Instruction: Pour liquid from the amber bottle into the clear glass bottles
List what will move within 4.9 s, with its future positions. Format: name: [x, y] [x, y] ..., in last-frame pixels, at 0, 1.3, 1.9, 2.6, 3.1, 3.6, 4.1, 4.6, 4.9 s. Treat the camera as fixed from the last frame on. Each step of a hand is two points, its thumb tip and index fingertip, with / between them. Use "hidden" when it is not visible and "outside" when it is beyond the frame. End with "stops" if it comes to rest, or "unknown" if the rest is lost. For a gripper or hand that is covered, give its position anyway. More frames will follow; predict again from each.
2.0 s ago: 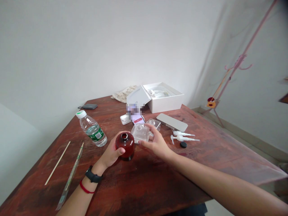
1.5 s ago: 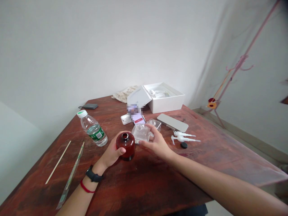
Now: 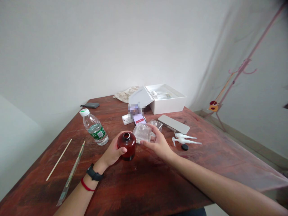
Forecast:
left hand: [126, 151]/[132, 134] [126, 148]/[132, 136] [124, 145]/[131, 136] stops

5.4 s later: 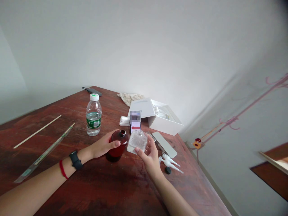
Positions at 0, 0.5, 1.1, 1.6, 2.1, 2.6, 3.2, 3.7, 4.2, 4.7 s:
square clear glass bottle: [137, 142] [137, 143] [137, 143] [138, 142] [144, 140] [148, 138] [145, 141] [143, 140] stops
left hand: [122, 144]/[126, 138] [121, 144]/[125, 138] [121, 145]/[125, 137] [121, 160]/[126, 135] [122, 153]/[124, 135] [123, 158]/[125, 139] [124, 164]/[128, 134] [123, 162]/[129, 133] [123, 162]/[128, 141] [124, 160]/[128, 139]
right hand: [135, 148]/[143, 135] [135, 148]/[142, 135] [135, 147]/[142, 135] [136, 147]/[143, 135] [143, 146]/[152, 132] [149, 143]/[153, 131] [147, 145]/[148, 132] [145, 144]/[147, 132] [140, 147]/[143, 132] [140, 147]/[146, 134]

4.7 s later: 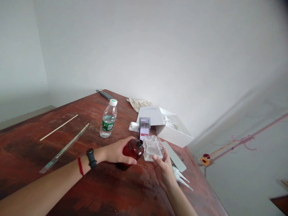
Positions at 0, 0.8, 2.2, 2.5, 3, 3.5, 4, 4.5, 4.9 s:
right hand: [152, 155]/[157, 142] [157, 153]/[157, 142] [159, 152]/[157, 140] [160, 153]/[160, 139] [159, 153]/[159, 139] [158, 155]/[157, 140] [158, 155]/[156, 143] [156, 157]/[155, 144] [155, 158]/[156, 142]

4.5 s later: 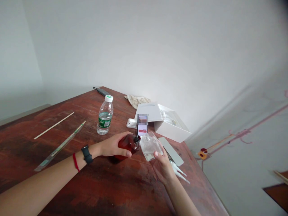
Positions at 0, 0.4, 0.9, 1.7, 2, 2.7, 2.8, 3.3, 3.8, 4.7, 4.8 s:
left hand: [133, 158]/[136, 142] [132, 157]/[137, 139] [131, 160]/[137, 138] [132, 163]/[137, 140] [132, 163]/[138, 141] [132, 163]/[137, 141] [132, 163]/[137, 141] stops
right hand: [152, 152]/[153, 139] [152, 153]/[153, 138] [151, 155]/[154, 136] [151, 154]/[158, 131] [151, 155]/[159, 131] [151, 155]/[160, 139] [151, 155]/[160, 139] [152, 155]/[161, 139] stops

